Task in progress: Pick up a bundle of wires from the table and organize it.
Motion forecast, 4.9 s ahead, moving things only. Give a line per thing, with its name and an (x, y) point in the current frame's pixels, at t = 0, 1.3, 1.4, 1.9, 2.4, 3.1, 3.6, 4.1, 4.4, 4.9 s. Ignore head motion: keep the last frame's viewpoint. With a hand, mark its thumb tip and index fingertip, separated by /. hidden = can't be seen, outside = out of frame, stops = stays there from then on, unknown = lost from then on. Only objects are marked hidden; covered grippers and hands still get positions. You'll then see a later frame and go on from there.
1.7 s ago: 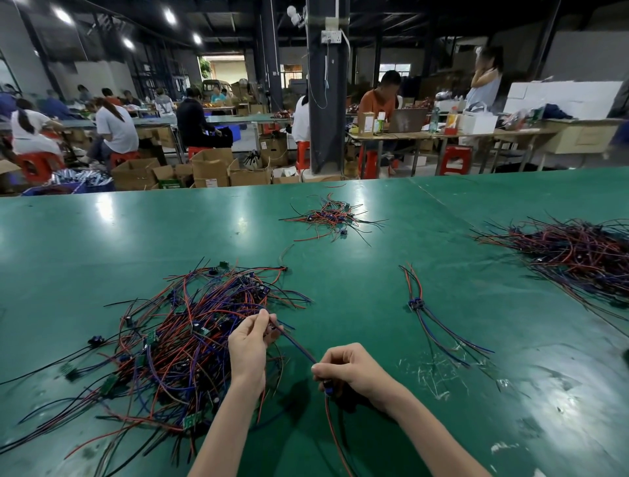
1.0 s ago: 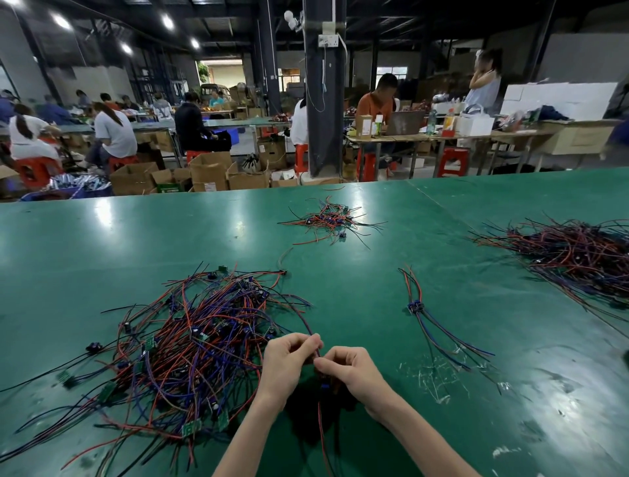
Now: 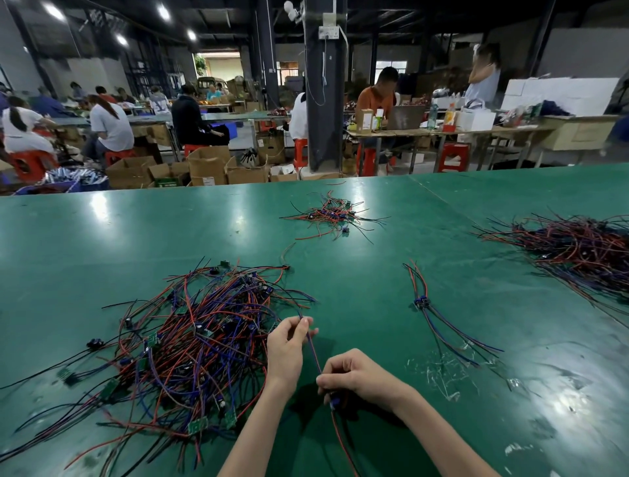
small circuit board with red, black and blue wires: (332, 398) (338, 394) (338, 394) (339, 392) (350, 352) (336, 342) (325, 331) (317, 325) (310, 320) (305, 318)
left hand: (304, 320)/(311, 322) (300, 318)/(308, 321) (301, 318)/(308, 321) (301, 316)/(308, 316) (346, 349)/(351, 358) (338, 351)/(342, 358) (330, 344)/(331, 350) (320, 335)/(323, 344) (315, 329)/(318, 339) (310, 326)/(315, 335)
right hand: (315, 381)/(322, 389) (322, 376)/(329, 383) (322, 375)/(329, 383) (321, 372)/(329, 381) (340, 327)/(340, 338) (340, 330)/(338, 337) (324, 362)/(328, 369) (324, 371)/(329, 377) (329, 389)/(336, 392) (334, 384)/(338, 388)

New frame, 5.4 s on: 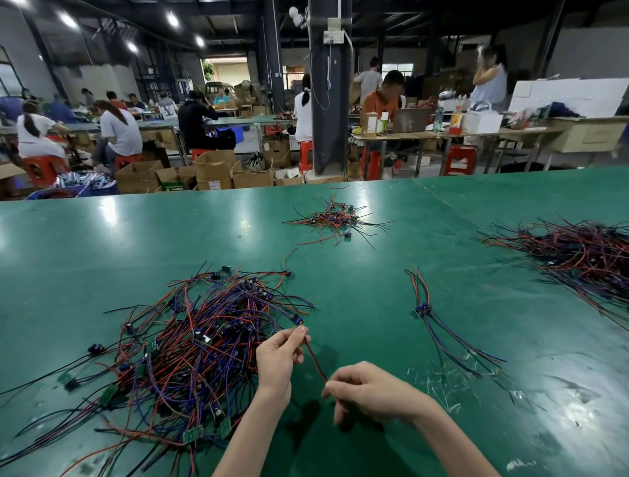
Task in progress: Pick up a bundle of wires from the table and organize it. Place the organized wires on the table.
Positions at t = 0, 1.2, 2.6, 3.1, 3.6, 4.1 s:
small circuit board with red, black and blue wires: (298, 322) (291, 320) (402, 327) (400, 330) (420, 314) (426, 314)
left hand: (303, 329)/(307, 334) (295, 328)/(299, 330) (330, 343)/(345, 349) (330, 342)/(345, 349) (330, 346)/(345, 351) (290, 321)/(296, 309)
right hand: (323, 384)/(325, 398) (322, 396)/(317, 394) (409, 346)/(411, 362) (397, 330)/(399, 327) (392, 327)/(401, 315) (396, 327)/(406, 314)

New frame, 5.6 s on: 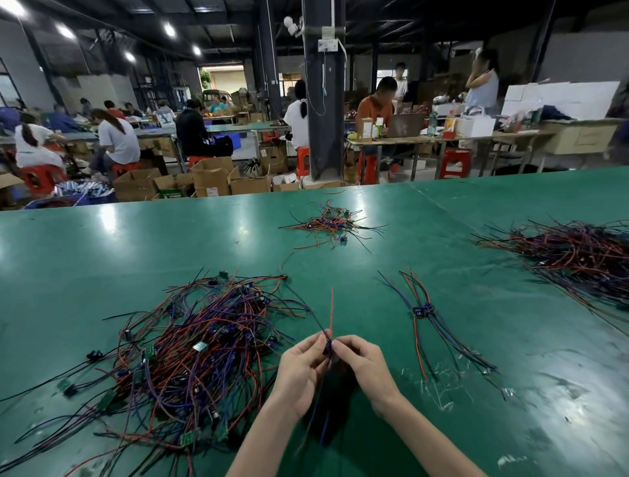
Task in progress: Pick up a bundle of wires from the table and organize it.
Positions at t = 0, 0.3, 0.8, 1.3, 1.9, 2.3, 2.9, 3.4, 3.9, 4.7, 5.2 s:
small circuit board with red, black and blue wires: (328, 347) (337, 354) (329, 365) (328, 370) (334, 375) (330, 383) (332, 386) (335, 386) (339, 368) (330, 385) (340, 359)
left hand: (326, 341)/(333, 336) (339, 349)/(342, 343) (331, 347)/(334, 343) (329, 343)/(334, 347) (336, 355)/(337, 351) (314, 336)/(314, 340) (276, 317)/(279, 325) (273, 323)/(275, 330) (331, 348)/(336, 350) (274, 321)/(276, 324) (316, 333)/(319, 344)
right hand: (332, 345)/(326, 348) (334, 349)/(330, 348) (327, 359)/(325, 360) (322, 359)/(323, 367) (335, 367)/(343, 376) (321, 374)/(328, 379) (323, 378)/(329, 382) (325, 379)/(332, 383) (334, 360)/(338, 369) (322, 378)/(326, 383) (336, 349)/(335, 357)

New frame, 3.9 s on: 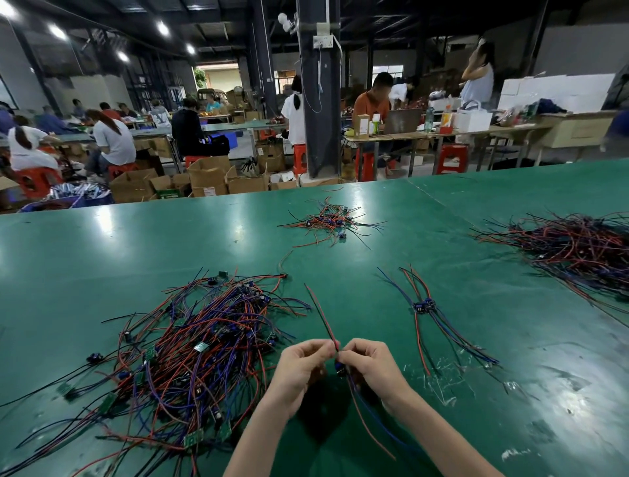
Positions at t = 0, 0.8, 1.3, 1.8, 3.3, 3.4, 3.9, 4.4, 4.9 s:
small circuit board with red, black and blue wires: (341, 366) (333, 383) (342, 357) (351, 346) (321, 334) (318, 334) (291, 327) (283, 324) (291, 321)
left hand: (333, 346)/(338, 348) (275, 320)/(277, 323) (318, 331)/(321, 342) (363, 364)/(363, 371) (336, 346)/(335, 351) (334, 343)/(330, 349) (304, 332)/(300, 335) (295, 328)/(295, 330) (302, 328)/(304, 330)
right hand: (336, 358)/(340, 367) (324, 376)/(328, 381) (338, 347)/(337, 355) (347, 333)/(344, 339) (328, 359)/(331, 368) (327, 360)/(327, 367) (319, 379)/(324, 384) (327, 383)/(321, 392) (319, 383)/(321, 394)

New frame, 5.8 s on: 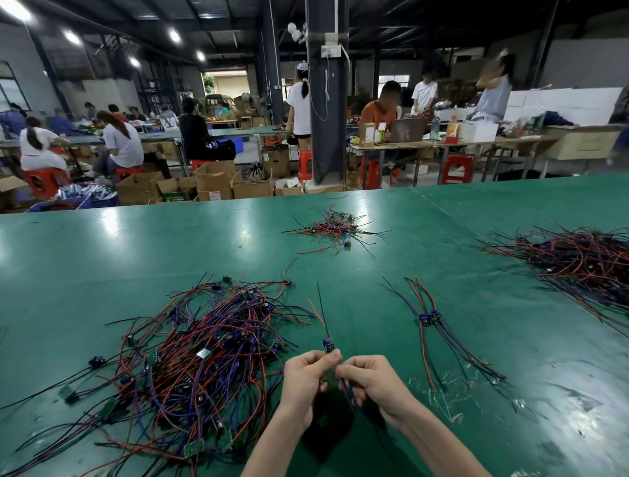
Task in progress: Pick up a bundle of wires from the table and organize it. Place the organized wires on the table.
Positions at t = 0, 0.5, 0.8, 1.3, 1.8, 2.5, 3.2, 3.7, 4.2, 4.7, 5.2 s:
small circuit board with red, black and blue wires: (328, 345) (281, 333) (279, 332) (288, 332) (322, 344) (290, 335) (296, 332) (336, 348) (379, 296) (418, 328) (418, 322)
left hand: (341, 355)/(338, 363) (293, 339)/(291, 342) (290, 337)/(290, 339) (299, 337)/(302, 342) (335, 350)/(330, 362) (300, 340)/(301, 345) (304, 337)/(306, 343) (346, 358)/(345, 369) (346, 353)/(335, 376) (332, 357)/(320, 372) (331, 359)/(323, 373)
right hand: (334, 371)/(338, 382) (320, 402)/(323, 409) (323, 397)/(326, 402) (322, 386)/(321, 393) (326, 372)/(335, 381) (325, 406)/(329, 400) (340, 401)/(334, 387) (344, 382)/(348, 394) (381, 316)/(383, 323) (430, 337)/(437, 345) (425, 323)/(423, 320)

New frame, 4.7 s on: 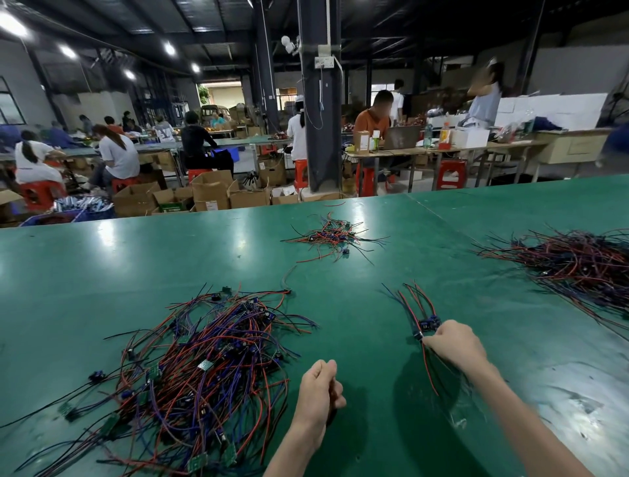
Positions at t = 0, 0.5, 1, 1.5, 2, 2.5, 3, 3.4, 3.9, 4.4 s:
small circuit board with red, black and blue wires: hidden hidden hidden hidden (251, 302) (270, 234) (331, 359) (341, 364) (347, 376) (346, 382)
left hand: (334, 365)/(323, 381) (333, 368)/(325, 382) (339, 365)/(339, 386) (279, 309)/(284, 299) (273, 309)/(263, 303) (268, 239)/(260, 234) (327, 356)/(332, 369) (335, 367)/(340, 374) (346, 376)/(349, 381) (349, 383)/(353, 383)
right hand: (431, 342)/(438, 350) (426, 329)/(423, 326) (394, 331)/(401, 324) (358, 353)/(360, 355) (349, 358)/(357, 365) (351, 360)/(359, 368) (340, 361)/(340, 355) (344, 354)/(343, 363) (342, 361)/(345, 361) (341, 370)/(346, 366)

